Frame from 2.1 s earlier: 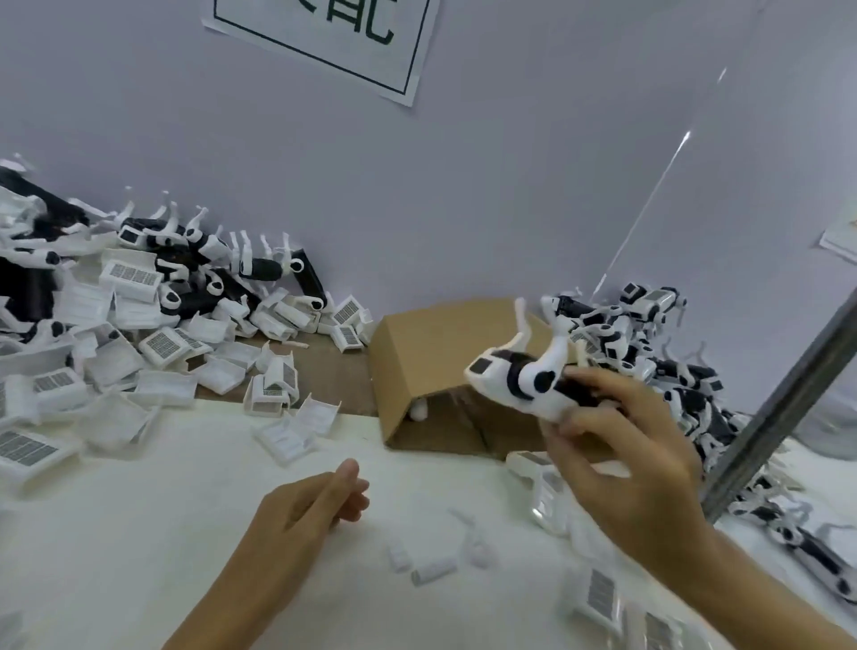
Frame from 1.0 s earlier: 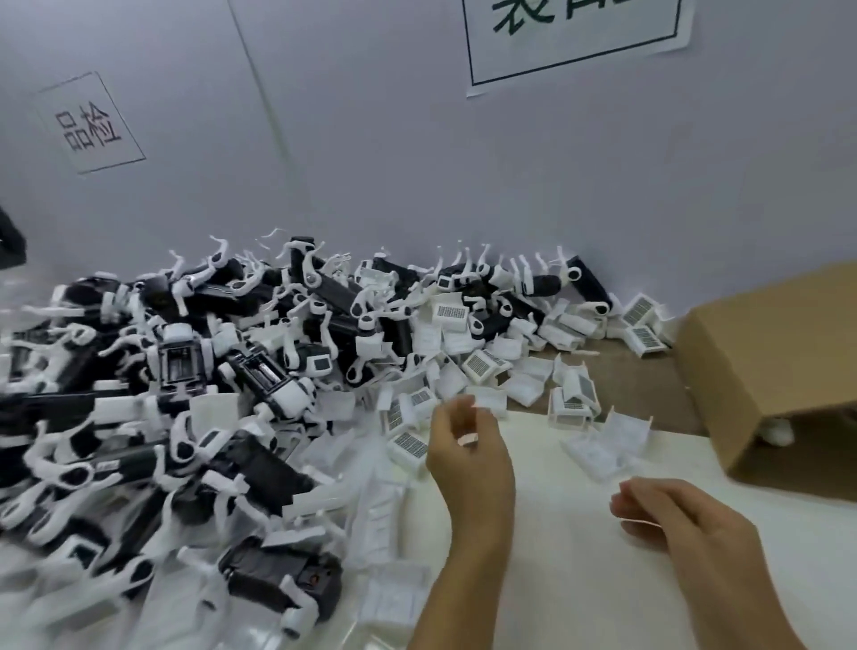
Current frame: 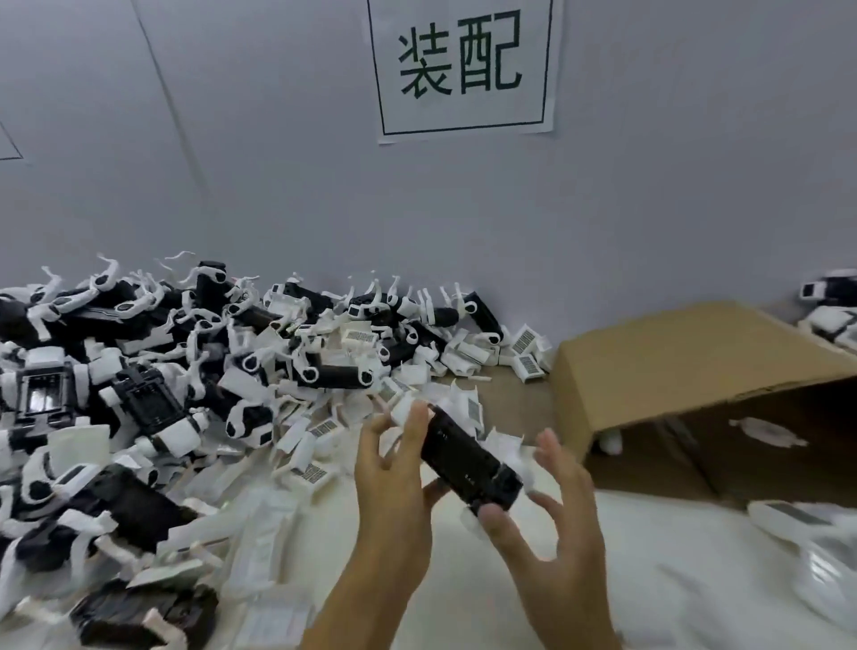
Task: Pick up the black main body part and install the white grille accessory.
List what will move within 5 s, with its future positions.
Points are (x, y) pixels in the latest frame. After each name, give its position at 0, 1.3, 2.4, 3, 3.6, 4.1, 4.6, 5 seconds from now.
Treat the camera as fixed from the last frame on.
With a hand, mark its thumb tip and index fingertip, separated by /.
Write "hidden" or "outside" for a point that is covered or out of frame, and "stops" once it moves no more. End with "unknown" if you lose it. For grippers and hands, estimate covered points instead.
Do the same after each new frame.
black and white robot dog toy: (463, 457) (558, 561) (503, 511) (500, 510) (506, 509) (457, 492) (549, 531) (593, 525)
white grille cover: (470, 470) (470, 470) (470, 470) (470, 470) (470, 470) (470, 470) (470, 470) (447, 475)
left hand: (429, 411)/(419, 419) (529, 554)/(533, 493) (474, 480)/(535, 480) (466, 485)/(530, 482) (469, 489)/(530, 488) (462, 470)/(456, 466) (493, 502)/(515, 506) (514, 528)/(484, 474)
right hand: (473, 501)/(525, 436) (491, 581)/(542, 494) (495, 580)/(499, 549) (486, 576)/(495, 544) (490, 569)/(508, 545) (515, 541)/(530, 506) (539, 516)/(549, 496) (570, 510)/(609, 490)

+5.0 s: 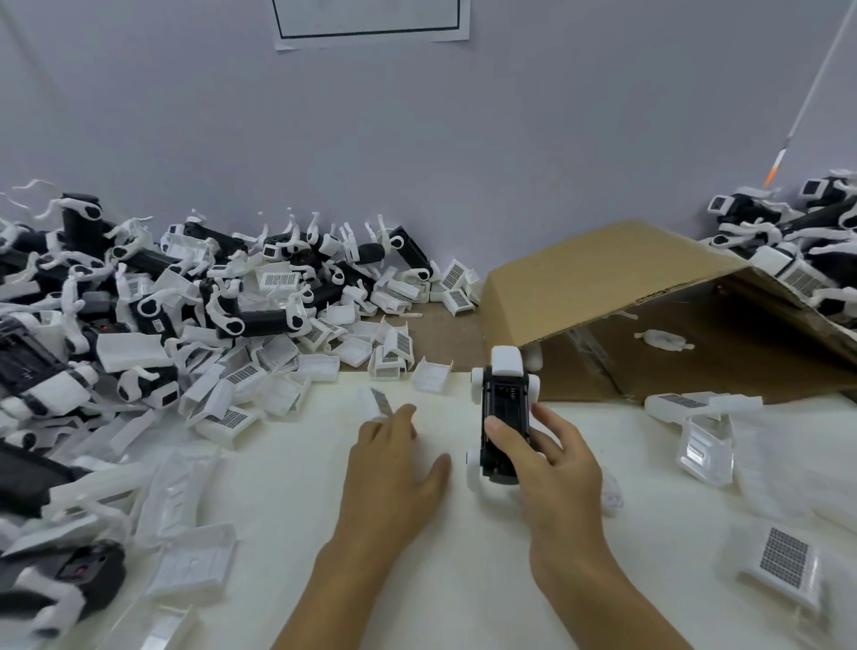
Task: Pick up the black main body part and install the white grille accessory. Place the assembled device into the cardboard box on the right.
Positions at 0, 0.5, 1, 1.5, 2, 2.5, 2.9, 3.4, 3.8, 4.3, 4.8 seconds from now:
black and white robot dog toy: (505, 421) (505, 423) (489, 421) (482, 412) (451, 429) (451, 427) (454, 430) (463, 410) (463, 414) (460, 434) (464, 423)
white grille cover: (376, 405) (398, 436) (426, 394) (429, 399) (430, 442) (450, 444) (462, 440) (478, 424) (478, 416) (461, 439) (463, 428)
left hand: (442, 444)/(413, 399) (408, 457)/(384, 392) (426, 412)/(412, 360) (448, 430)/(415, 357) (448, 405)/(435, 422) (438, 413)/(464, 390) (448, 417)/(455, 422) (449, 414)/(459, 379) (438, 413)/(457, 390) (446, 416)/(464, 394) (461, 411)/(462, 386)
right hand: (490, 417)/(527, 396) (493, 415)/(516, 405) (498, 430)/(503, 407) (478, 432)/(512, 432) (469, 436)/(488, 451) (466, 425)/(461, 392) (487, 414)/(454, 404) (467, 417)/(473, 400) (464, 430)/(474, 378) (477, 418)/(444, 435) (473, 422)/(459, 396)

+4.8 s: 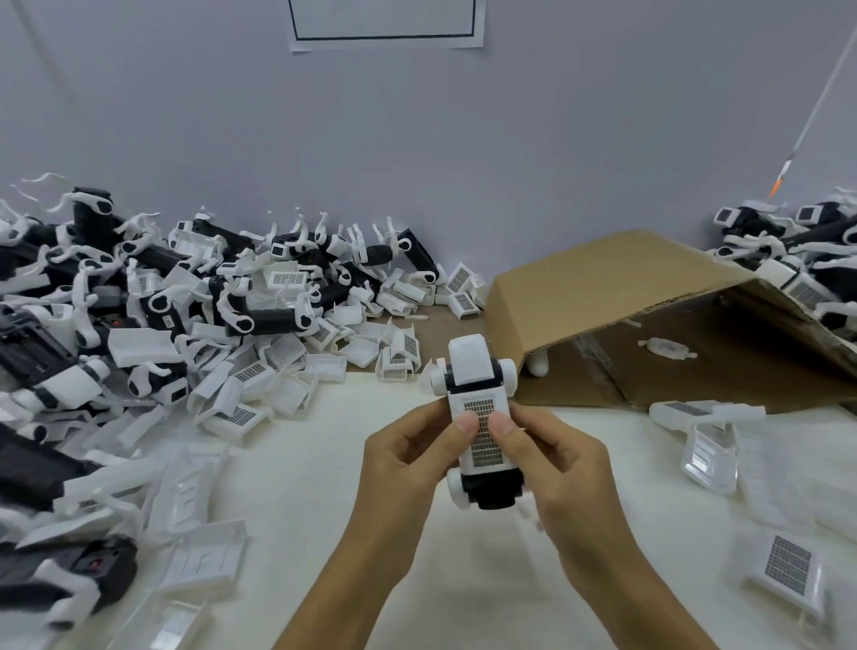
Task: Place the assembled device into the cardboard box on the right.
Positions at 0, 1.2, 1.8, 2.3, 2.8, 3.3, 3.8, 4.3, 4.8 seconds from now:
black and white robot dog toy: (270, 322) (270, 322) (320, 321) (369, 320) (403, 412) (406, 401) (433, 417) (430, 422) (381, 400)
left hand: (477, 415)/(477, 390) (386, 401)/(415, 418) (302, 330)/(304, 288) (394, 336)/(374, 338) (397, 399)/(424, 399) (406, 385)/(426, 390) (419, 433)/(430, 385) (435, 448)/(416, 397) (368, 396)/(407, 388)
right hand: (491, 426)/(477, 400) (441, 416)/(428, 424) (433, 413)/(418, 415) (436, 409)/(423, 421) (385, 448)/(422, 397) (393, 447)/(422, 389) (383, 447)/(431, 379) (435, 395)/(447, 390) (375, 459)/(382, 424)

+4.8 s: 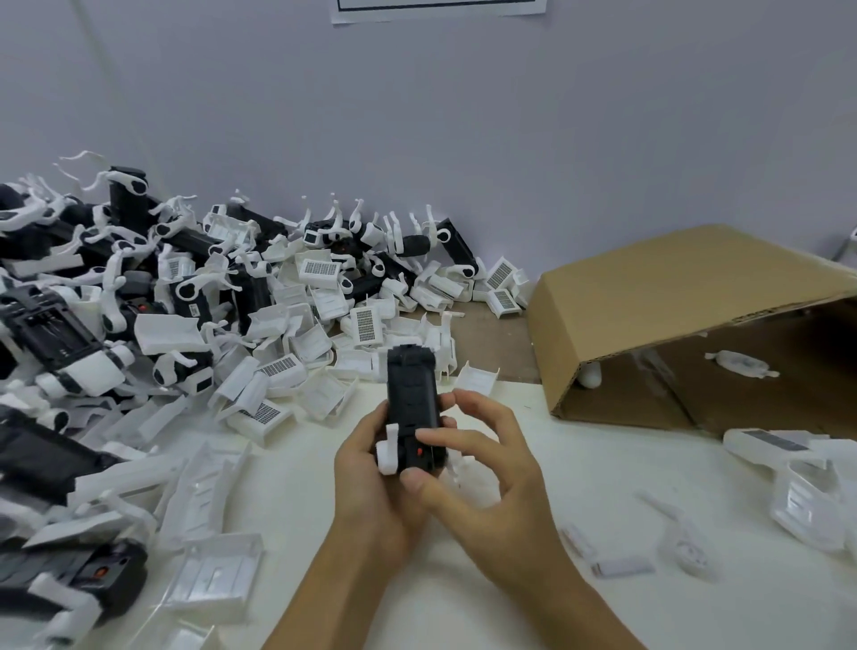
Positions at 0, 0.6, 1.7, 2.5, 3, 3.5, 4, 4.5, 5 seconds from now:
black and white robot dog toy: (415, 409) (410, 406) (451, 413) (472, 407) (482, 395) (474, 401) (467, 404) (465, 405) (488, 400)
white grille cover: (325, 395) (325, 395) (325, 395) (387, 407) (428, 397) (436, 375) (401, 395) (406, 411) (409, 421)
left hand: (400, 402)/(445, 396) (399, 400)/(448, 404) (444, 387)/(446, 379) (387, 384)/(395, 392) (481, 416)/(427, 352) (442, 394)/(422, 336) (387, 361)/(388, 329) (411, 381)/(436, 396) (406, 430)/(400, 381)
right hand: (407, 479)/(415, 437) (407, 473)/(413, 462) (448, 415)/(448, 397) (460, 411)/(453, 399) (475, 415)/(465, 385) (476, 411)/(464, 390) (478, 417)/(461, 392) (463, 415)/(462, 393) (500, 408)/(475, 390)

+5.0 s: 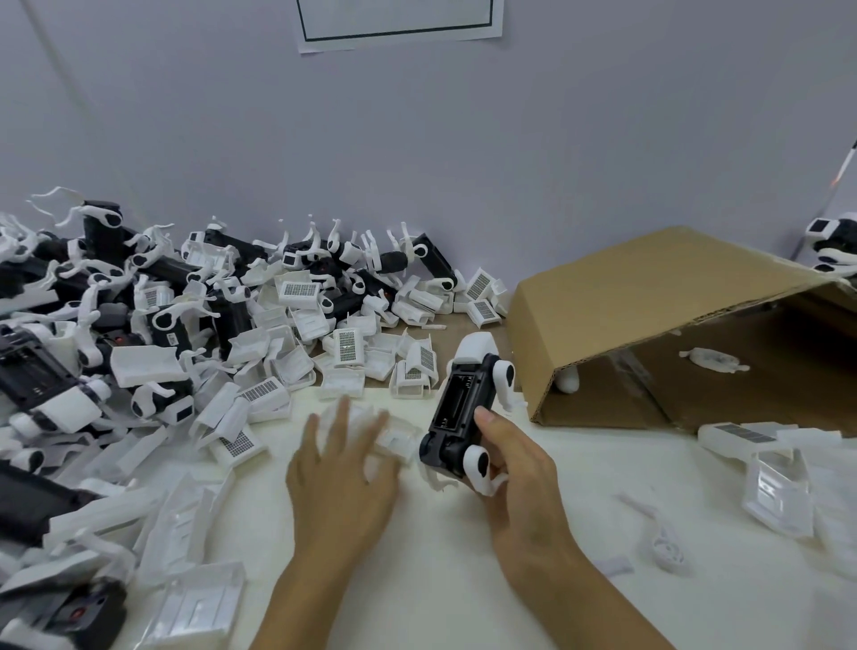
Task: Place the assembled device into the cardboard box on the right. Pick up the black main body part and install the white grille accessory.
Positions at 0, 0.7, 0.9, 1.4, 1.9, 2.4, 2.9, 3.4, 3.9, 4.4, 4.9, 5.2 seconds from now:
black and white robot dog toy: (461, 413) (446, 417) (446, 416) (438, 416) (422, 427) (410, 435) (438, 430) (451, 433) (501, 460) outside hidden hidden
white grille cover: (391, 438) (365, 414) (359, 409) (410, 431) (407, 436) (397, 433) (438, 438) (451, 438) (499, 463) outside hidden hidden
left hand: (388, 447)/(380, 398) (391, 416)/(375, 391) (361, 396)/(360, 383) (421, 403)/(409, 401) (392, 403)/(393, 403) (375, 397)/(408, 401) (422, 414)/(435, 391) (445, 441)/(422, 390) (417, 409)/(445, 405) (396, 403)/(439, 415) (378, 401)/(422, 421) (388, 410)/(390, 411)
right hand: (474, 420)/(451, 403) (454, 427)/(439, 408) (451, 424)/(440, 409) (445, 430)/(438, 402) (435, 437)/(427, 408) (428, 449)/(418, 420) (457, 423)/(433, 427) (469, 423)/(442, 423) (486, 482)/(522, 451) outside (431, 462)/(415, 477) (443, 452)/(431, 470)

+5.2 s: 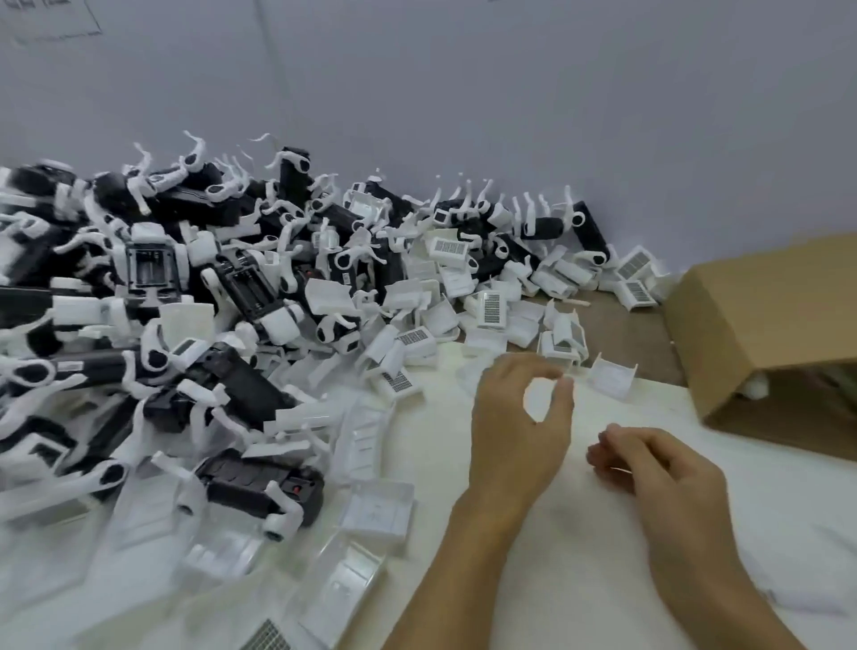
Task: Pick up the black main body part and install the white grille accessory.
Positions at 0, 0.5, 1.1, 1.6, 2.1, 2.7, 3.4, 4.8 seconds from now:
black and white robot dog toy: (252, 291) (264, 285) (383, 385) (534, 373) (680, 371) (595, 384) (649, 419) (570, 384)
left hand: (559, 378)/(559, 379) (261, 305)/(238, 244) (399, 394)/(405, 342) (526, 411)/(538, 360) (561, 368)/(562, 380) (604, 375)/(605, 383) (636, 442)/(627, 395) (540, 358)/(598, 373)
right hand: (609, 432)/(597, 447) (607, 424)/(595, 444) (608, 425)/(598, 449) (630, 405)/(601, 439) (648, 413)/(678, 370) (565, 446)/(613, 398) (592, 425)/(629, 391) (550, 454)/(569, 435)

